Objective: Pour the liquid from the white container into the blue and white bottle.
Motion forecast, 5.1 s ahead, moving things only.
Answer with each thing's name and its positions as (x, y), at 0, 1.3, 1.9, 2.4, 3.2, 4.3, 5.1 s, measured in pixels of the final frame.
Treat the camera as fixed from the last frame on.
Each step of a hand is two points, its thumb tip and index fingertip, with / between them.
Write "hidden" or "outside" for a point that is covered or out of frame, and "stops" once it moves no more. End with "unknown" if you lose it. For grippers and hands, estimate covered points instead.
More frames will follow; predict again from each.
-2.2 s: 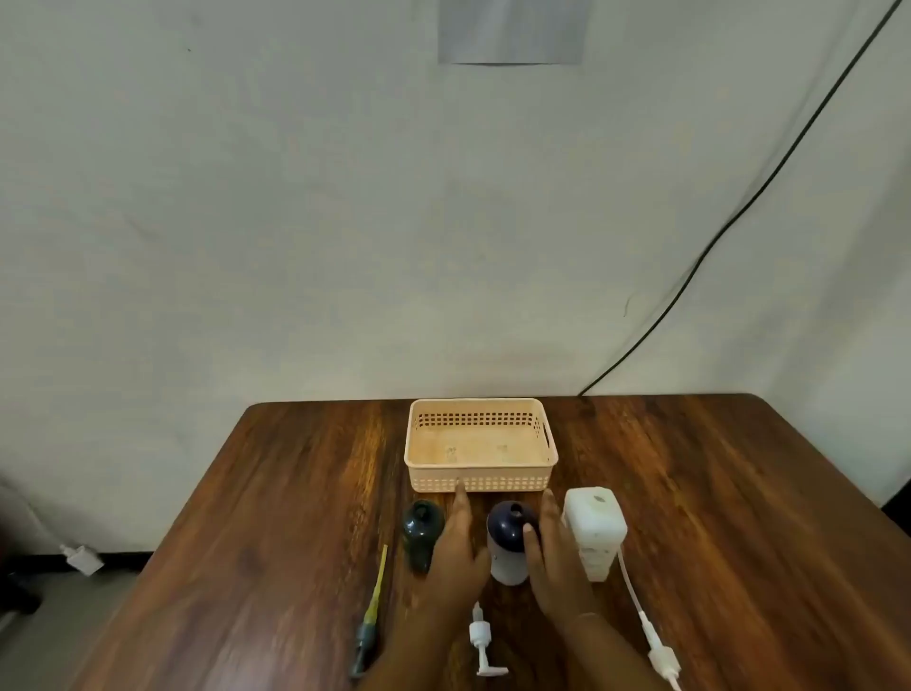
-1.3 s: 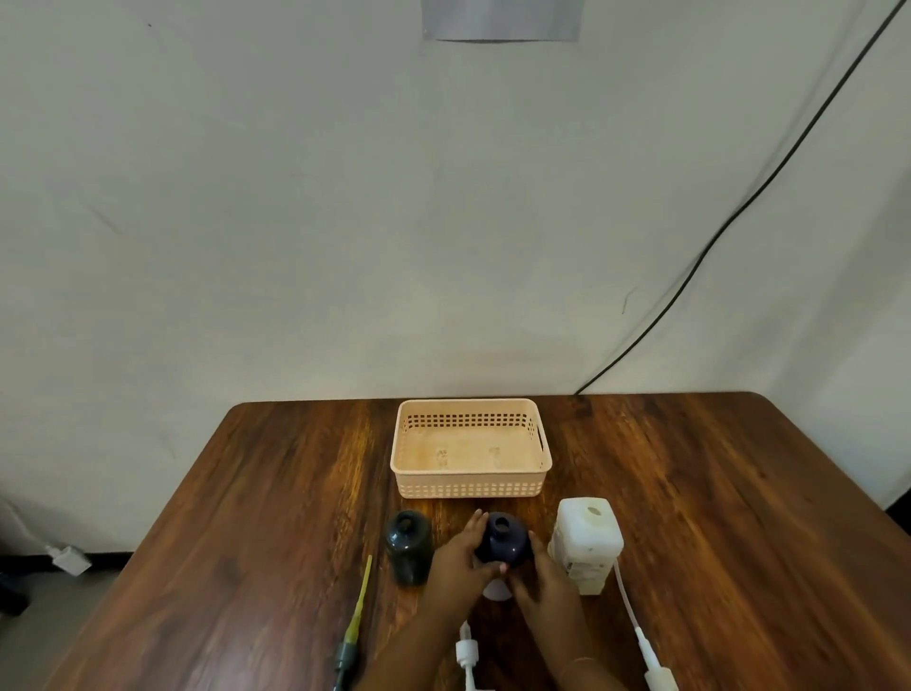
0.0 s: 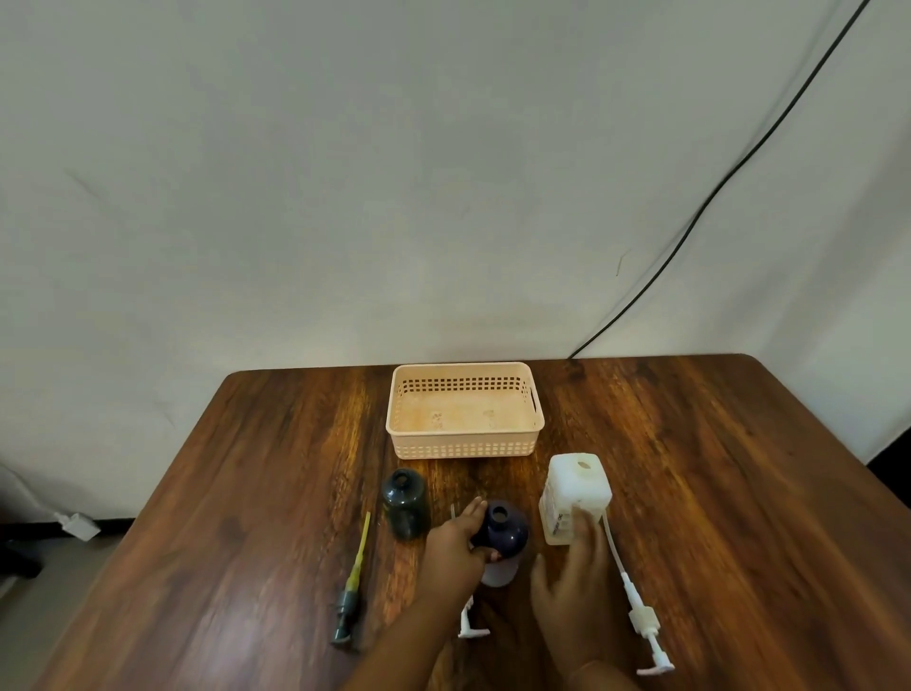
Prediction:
white square container: (575, 496) (559, 510) (580, 499) (578, 497) (576, 493) (580, 486) (582, 485)
right hand: (535, 558)/(572, 505) (548, 546)/(578, 490) (564, 557)/(551, 488) (563, 552)/(549, 487) (561, 548)/(545, 482) (566, 540)/(546, 477) (564, 536)/(545, 477)

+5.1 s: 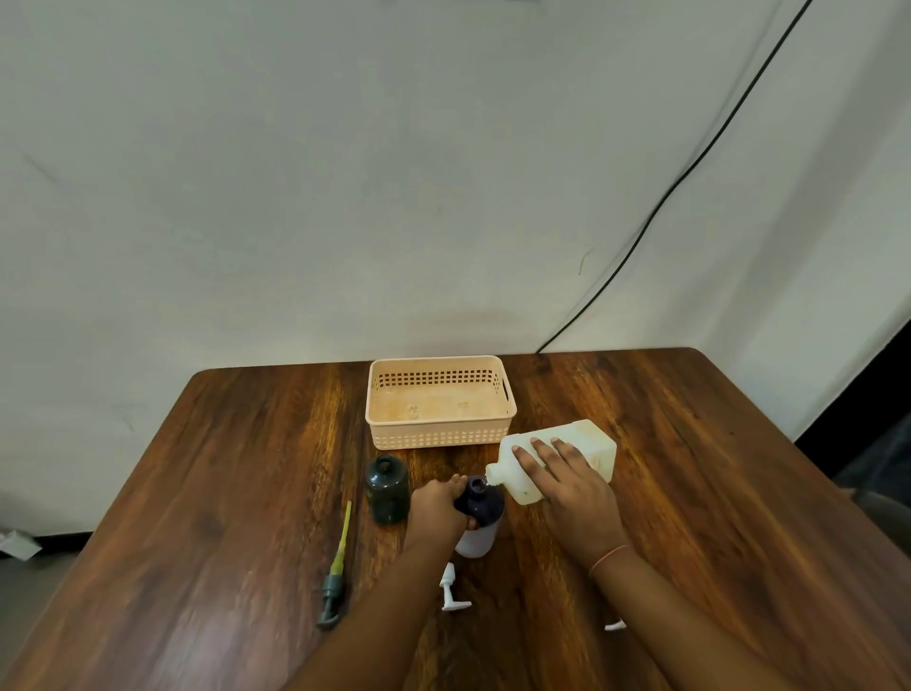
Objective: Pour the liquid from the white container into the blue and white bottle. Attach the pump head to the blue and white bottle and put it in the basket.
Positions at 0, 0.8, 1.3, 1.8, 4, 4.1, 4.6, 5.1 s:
white square container: (555, 459) (554, 458) (535, 458) (547, 484) (556, 482) stops
small white pump head: (448, 583) (448, 583) (448, 583) (448, 583) (436, 550) (439, 536) (489, 426) (495, 434)
left hand: (468, 516)/(460, 470) (468, 515)/(460, 470) (471, 515)/(462, 470) (473, 517)/(462, 468) (436, 545)/(442, 545) (437, 523)/(443, 533) (472, 415)/(479, 437) (460, 446)/(469, 443)
right hand: (539, 507)/(521, 453) (538, 502)/(522, 447) (514, 484)/(554, 449) (524, 498)/(573, 473) (448, 550)/(432, 535) (449, 529)/(434, 515) (474, 431)/(478, 421) (482, 437)/(486, 428)

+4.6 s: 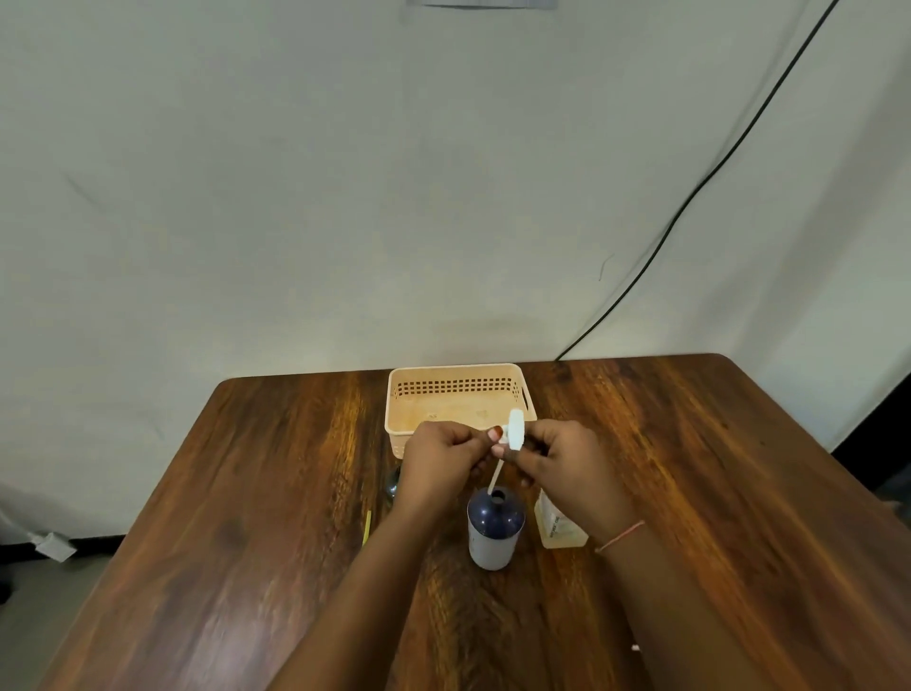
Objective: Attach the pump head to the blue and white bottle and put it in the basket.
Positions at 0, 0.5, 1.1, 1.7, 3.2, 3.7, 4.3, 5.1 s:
blue and white bottle: (495, 529) (495, 529) (496, 533) (495, 529) (492, 528) (493, 528) (495, 528) (487, 381)
small white pump head: (508, 439) (514, 445) (498, 476) (500, 491) (495, 487) (497, 486) (498, 489) (490, 355)
left hand: (490, 427)/(497, 449) (479, 457)/(488, 454) (491, 526)/(479, 481) (489, 527)/(477, 482) (493, 524)/(482, 482) (491, 523)/(479, 480) (492, 528)/(482, 509) (472, 399)/(480, 375)
right hand: (493, 443)/(497, 433) (501, 448)/(505, 440) (498, 479)/(496, 480) (498, 502)/(491, 477) (494, 510)/(490, 475) (495, 505)/(497, 491) (496, 512)/(506, 493) (484, 381)/(498, 365)

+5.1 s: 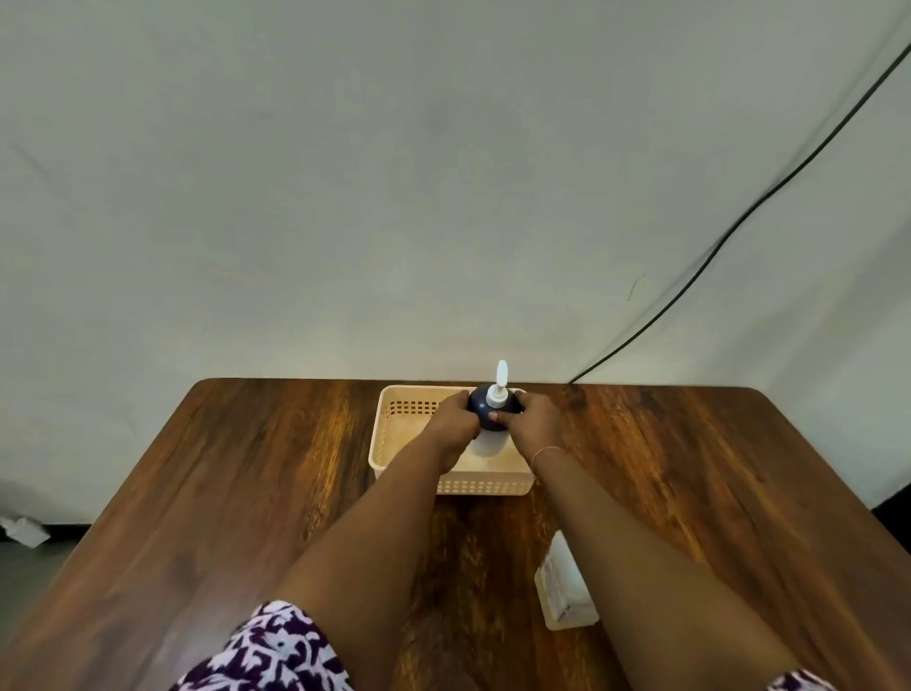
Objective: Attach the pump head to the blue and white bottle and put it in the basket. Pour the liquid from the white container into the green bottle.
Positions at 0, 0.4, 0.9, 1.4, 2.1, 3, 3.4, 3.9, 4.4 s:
white square container: (565, 587) (565, 587) (565, 587) (565, 587) (565, 587) (565, 587) (565, 587) (565, 587) (580, 575)
dark green bottle: (386, 548) (386, 548) (386, 548) (386, 548) (386, 548) (403, 544) (454, 572) (453, 578) (458, 581)
left hand: (472, 439)/(484, 408) (480, 455)/(488, 423) (469, 456)/(464, 418) (463, 517)/(453, 466) (423, 639)/(430, 617) (402, 584)/(398, 536) (448, 615)/(445, 565) (438, 619)/(427, 559) (448, 587)/(436, 538)
right hand: (489, 417)/(506, 398) (495, 426)/(509, 412) (495, 426)/(517, 409) (478, 496)/(483, 474) (443, 619)/(469, 568) (408, 576)/(411, 523) (460, 612)/(477, 547) (479, 610)/(497, 542) (549, 582)/(613, 563)

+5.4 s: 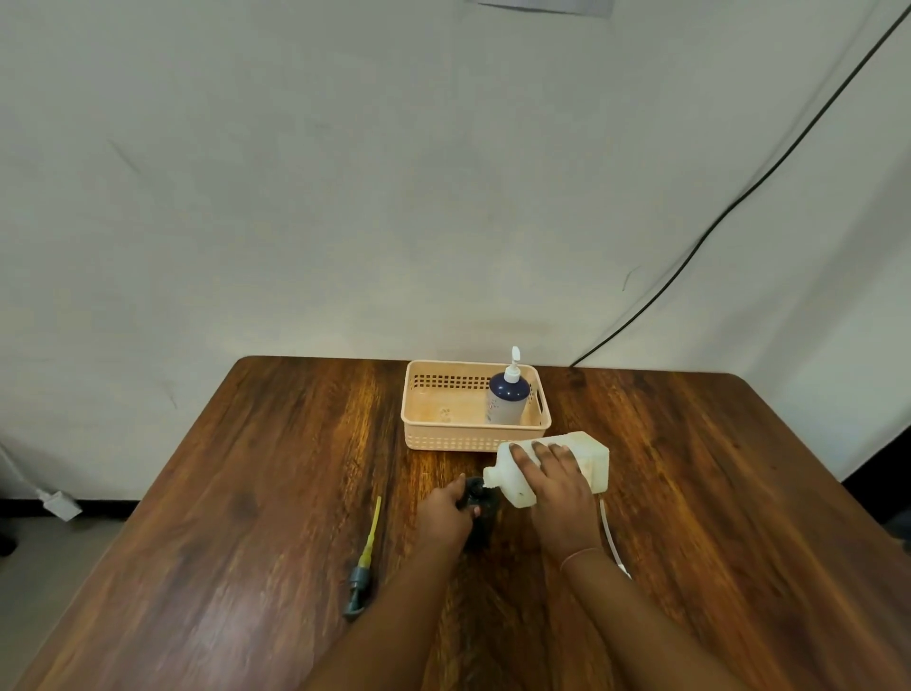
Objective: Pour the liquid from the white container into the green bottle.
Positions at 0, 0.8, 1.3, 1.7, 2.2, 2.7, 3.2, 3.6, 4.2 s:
white square container: (551, 467) (556, 462) (556, 462) (556, 460) (555, 460) (553, 459) (531, 470) (570, 492) (574, 494)
right hand: (522, 515)/(516, 454) (525, 510)/(518, 450) (526, 516)/(517, 453) (524, 512)/(517, 451) (526, 512)/(517, 452) (525, 512)/(515, 452) (519, 502)/(546, 456) (544, 504)/(596, 485) (545, 501)/(612, 484)

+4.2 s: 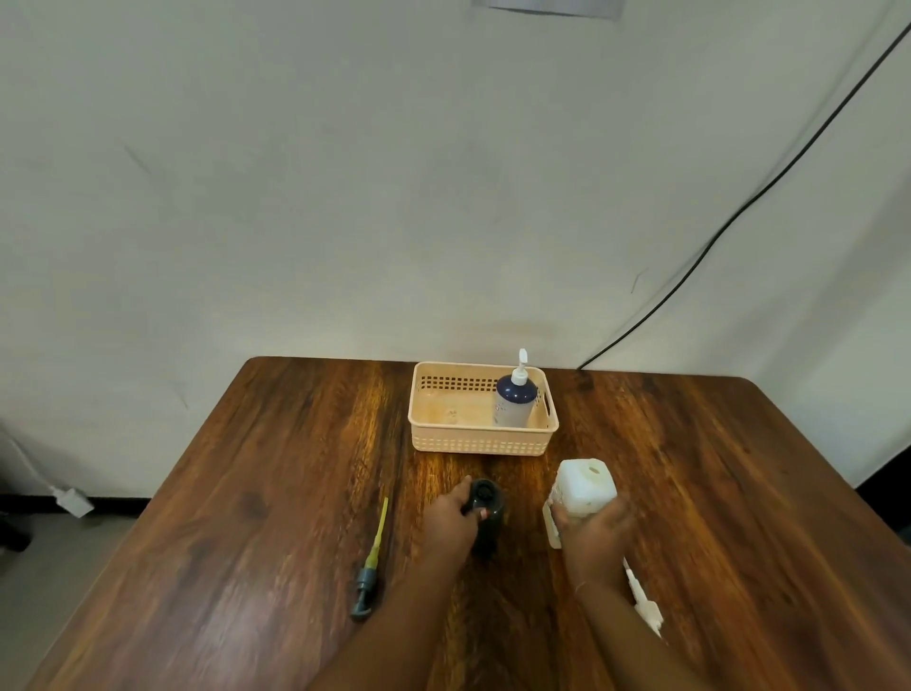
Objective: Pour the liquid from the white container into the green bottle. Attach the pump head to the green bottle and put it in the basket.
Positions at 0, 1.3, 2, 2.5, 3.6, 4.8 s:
green pump head with yellow tube: (367, 577) (388, 541) (516, 411) (498, 450) (487, 486) (488, 482)
left hand: (478, 510)/(465, 473) (386, 523)/(398, 529) (506, 402)/(502, 436) (492, 458)/(498, 463) (476, 504)/(470, 486) (475, 506)/(474, 492)
right hand: (551, 505)/(620, 489) (410, 549)/(393, 526) (508, 424)/(508, 403) (491, 468)/(492, 447) (484, 504)/(491, 491) (482, 523)/(495, 483)

